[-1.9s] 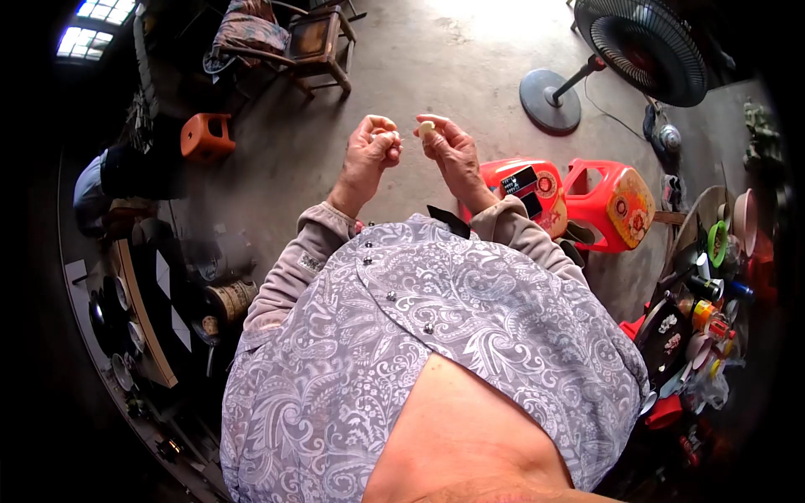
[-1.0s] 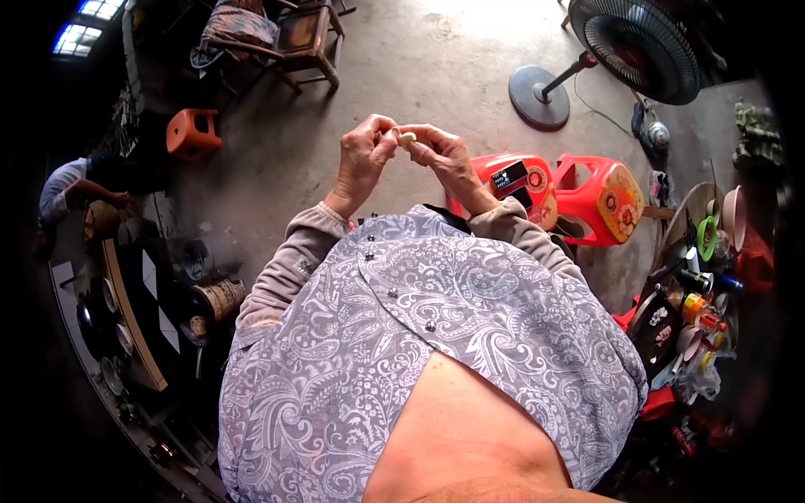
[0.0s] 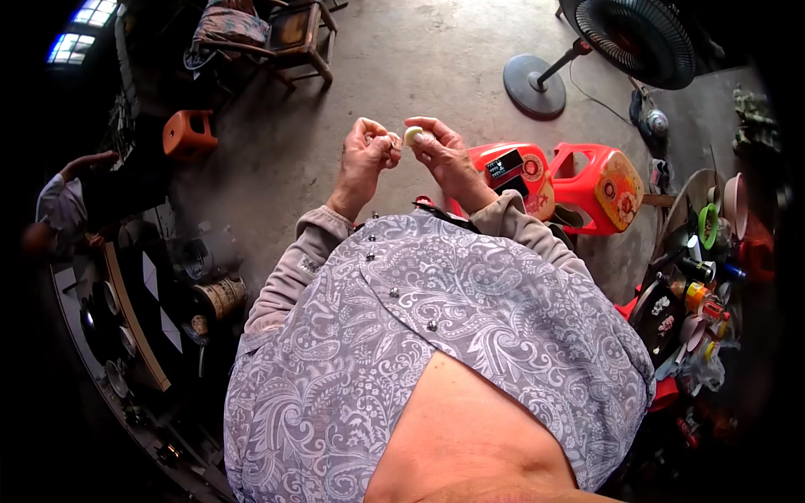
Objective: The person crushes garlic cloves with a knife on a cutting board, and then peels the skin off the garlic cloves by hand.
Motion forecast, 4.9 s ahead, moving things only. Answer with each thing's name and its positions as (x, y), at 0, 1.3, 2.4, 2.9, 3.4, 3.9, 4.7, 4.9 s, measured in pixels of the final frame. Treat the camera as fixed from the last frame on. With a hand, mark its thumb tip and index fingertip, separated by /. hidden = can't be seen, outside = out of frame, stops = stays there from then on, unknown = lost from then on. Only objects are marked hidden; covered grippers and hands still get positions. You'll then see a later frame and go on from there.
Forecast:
left hand: (387, 132)/(388, 130) (351, 165)/(350, 168) (437, 119)/(440, 120) (407, 22)/(411, 31) outside (592, 7)/(602, 12) (605, 20)/(618, 28) (608, 22)/(615, 28)
right hand: (419, 134)/(410, 124) (354, 161)/(355, 160) (477, 123)/(471, 125) (448, 52)/(443, 55) (526, 66)/(521, 63) (550, 41)/(550, 39) outside/(565, 3) (549, 2)/(554, 9)

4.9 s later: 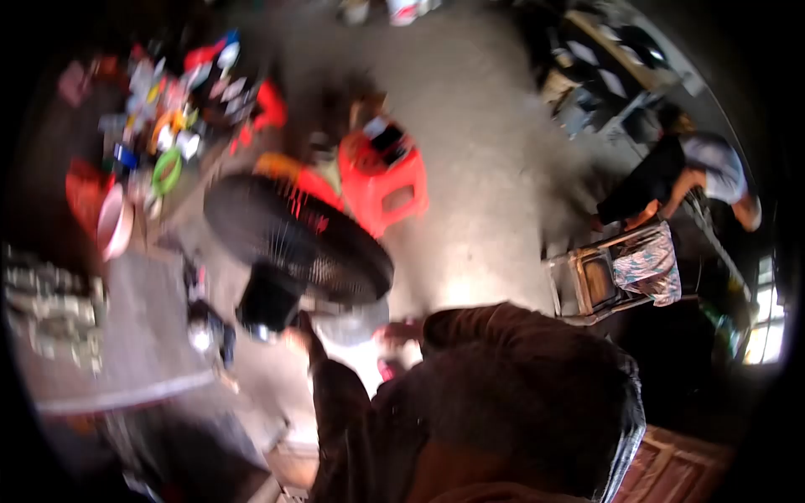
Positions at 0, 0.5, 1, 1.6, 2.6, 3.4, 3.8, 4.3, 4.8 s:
left hand: (306, 305)/(291, 314) (312, 310)/(285, 310) (308, 307)/(296, 309) (308, 312)/(297, 313) (308, 318)/(289, 317) (486, 216)/(482, 217) (478, 121)/(478, 120) (478, 82)/(479, 79) (472, 46)/(474, 50)
right hand: (377, 339)/(368, 338) (356, 338)/(344, 316) (325, 317)/(315, 306) (328, 326)/(318, 306) (330, 328)/(321, 310) (484, 214)/(476, 211) (488, 125)/(485, 128) (472, 72)/(464, 74) (472, 43)/(469, 47)

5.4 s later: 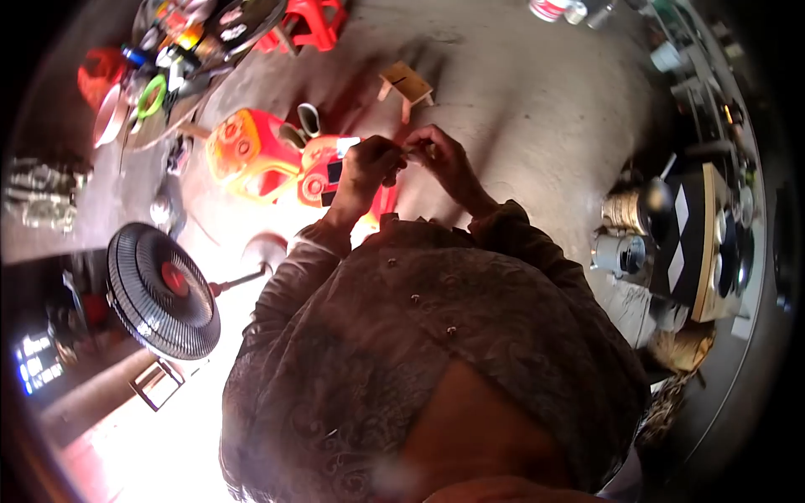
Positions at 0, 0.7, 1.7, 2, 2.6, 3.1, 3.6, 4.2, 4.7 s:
garlic cloves: hidden (363, 158) (360, 156) (345, 135) (320, 100) (304, 78) (303, 77) (300, 114) (305, 120)
left hand: (396, 153)/(400, 156) (349, 154)/(358, 154) (350, 169)/(354, 169) (340, 156)/(333, 155) (320, 71)/(322, 74) (299, 91)/(303, 94) (300, 80)/(302, 83) (305, 123)/(306, 120) (309, 128)/(312, 124)
right hand: (409, 151)/(410, 143) (371, 144)/(354, 145) (369, 149)/(354, 145) (349, 147)/(339, 138) (326, 68)/(313, 72) (307, 76)/(297, 84) (308, 75)/(297, 80) (297, 105)/(293, 118) (302, 108)/(299, 124)

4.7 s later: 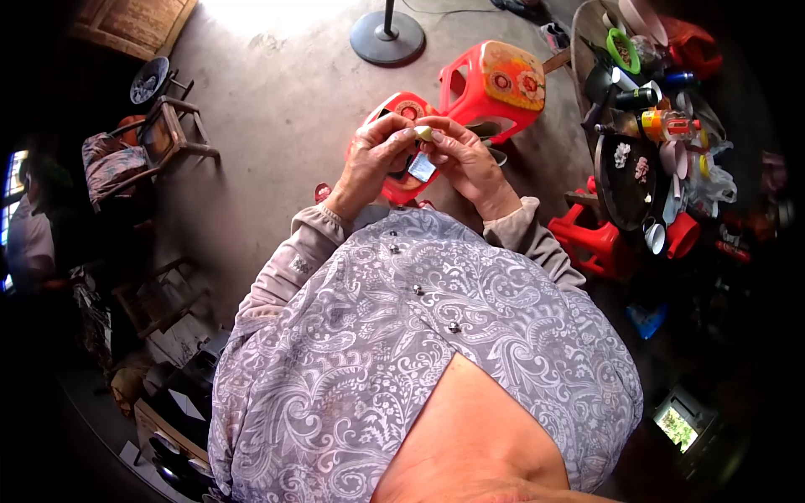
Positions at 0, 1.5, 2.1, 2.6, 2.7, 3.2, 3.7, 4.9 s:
garlic cloves: (423, 132) (461, 149) (455, 152) stops
left hand: (409, 130)/(414, 136) (451, 156)/(443, 158) (447, 155)/(446, 160) (440, 151)/(440, 159) (439, 151)/(440, 159) (445, 156)/(442, 161) (440, 154)/(441, 157) (428, 150)/(430, 154)
right hand: (439, 136)/(423, 123) (470, 141)/(458, 129) (459, 152)/(455, 145) (455, 158)/(451, 153) (456, 157)/(452, 152) (457, 160)/(456, 156) (457, 157)/(453, 154) (461, 155)/(458, 149)

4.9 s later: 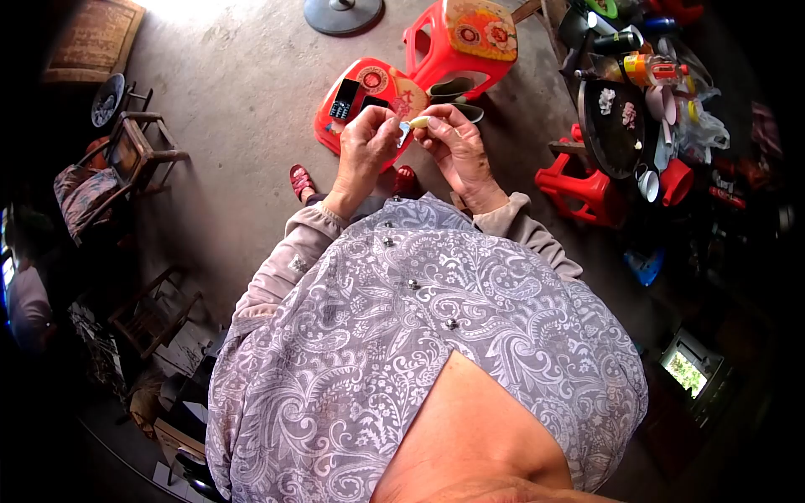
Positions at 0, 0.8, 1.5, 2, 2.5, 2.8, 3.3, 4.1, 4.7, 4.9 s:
left hand: (395, 119)/(397, 122) (409, 130)/(407, 128) (411, 131)/(409, 132) (409, 127)/(408, 131) (409, 125)/(410, 128) (407, 127)/(410, 130) (407, 124)/(408, 128) (411, 130)/(407, 131) stops
right hand: (432, 120)/(428, 113) (424, 125)/(425, 114) (424, 130)/(416, 120) (421, 129)/(414, 117) (421, 129)/(412, 118) (422, 129)/(412, 120) (420, 131)/(412, 121) (418, 129)/(417, 118) (423, 126)/(428, 113) (418, 130)/(424, 117)

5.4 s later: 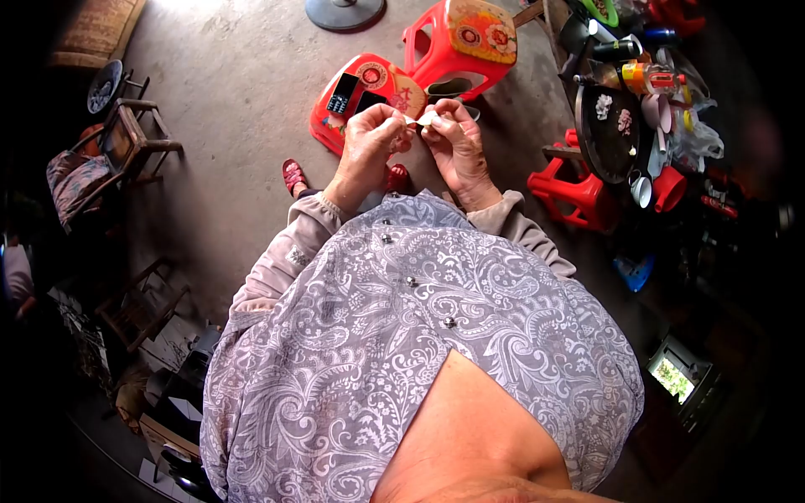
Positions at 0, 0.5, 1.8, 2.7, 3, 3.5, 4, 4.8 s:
left hand: (402, 118)/(405, 120) (418, 125)/(415, 127) (413, 135)/(413, 135) (413, 124)/(415, 128) (408, 127)/(413, 130) (406, 123)/(408, 127) (398, 122)/(406, 122) (412, 120)/(412, 109)
right hand: (435, 120)/(439, 107) (429, 122)/(432, 112) (420, 131)/(421, 127) (423, 124)/(423, 117) (419, 126)/(421, 121) (423, 124)/(423, 112) (435, 119)/(425, 110) (454, 89)/(418, 88)

